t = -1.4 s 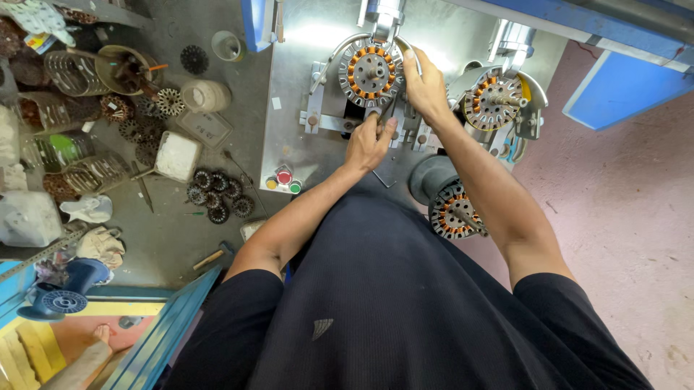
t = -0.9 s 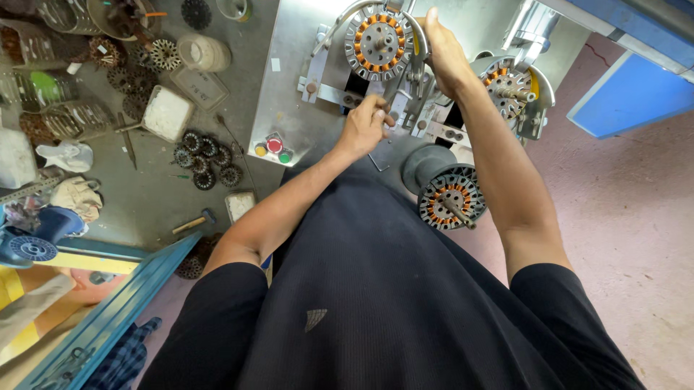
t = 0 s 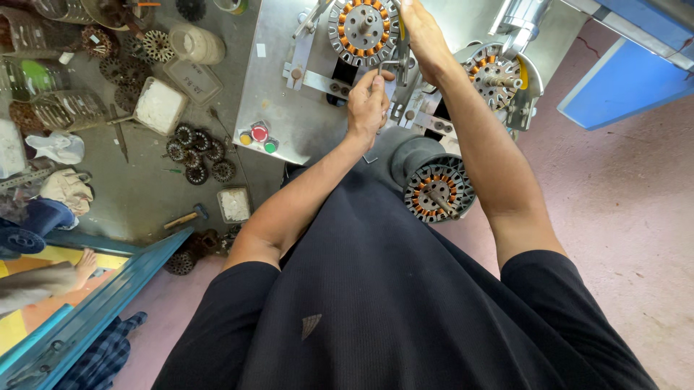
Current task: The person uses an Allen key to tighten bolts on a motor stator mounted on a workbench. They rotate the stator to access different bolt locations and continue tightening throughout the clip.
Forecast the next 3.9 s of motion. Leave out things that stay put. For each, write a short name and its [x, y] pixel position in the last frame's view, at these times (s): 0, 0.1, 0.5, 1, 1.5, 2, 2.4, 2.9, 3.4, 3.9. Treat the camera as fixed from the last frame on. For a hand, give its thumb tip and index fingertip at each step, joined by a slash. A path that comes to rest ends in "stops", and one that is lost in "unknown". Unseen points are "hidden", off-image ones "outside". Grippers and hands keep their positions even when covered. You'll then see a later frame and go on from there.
large metal Allen key: [382, 78] [382, 78] [384, 75] [359, 79] [370, 88] [371, 85] [376, 97] [373, 118] stops
left hand: [380, 78]/[393, 81] [381, 76]/[393, 79] [383, 78]/[395, 84] [352, 70]/[361, 73] [370, 76]/[379, 81] [373, 78]/[382, 84] [375, 80]/[384, 85] [387, 65]/[387, 64] [387, 66]/[387, 77] [386, 67]/[385, 91]
right hand: [407, 1]/[391, 0] [408, 2]/[393, 3] outside [407, 2]/[391, 1] outside/[391, 10] outside/[391, 15] outside outside outside outside/[388, 2]

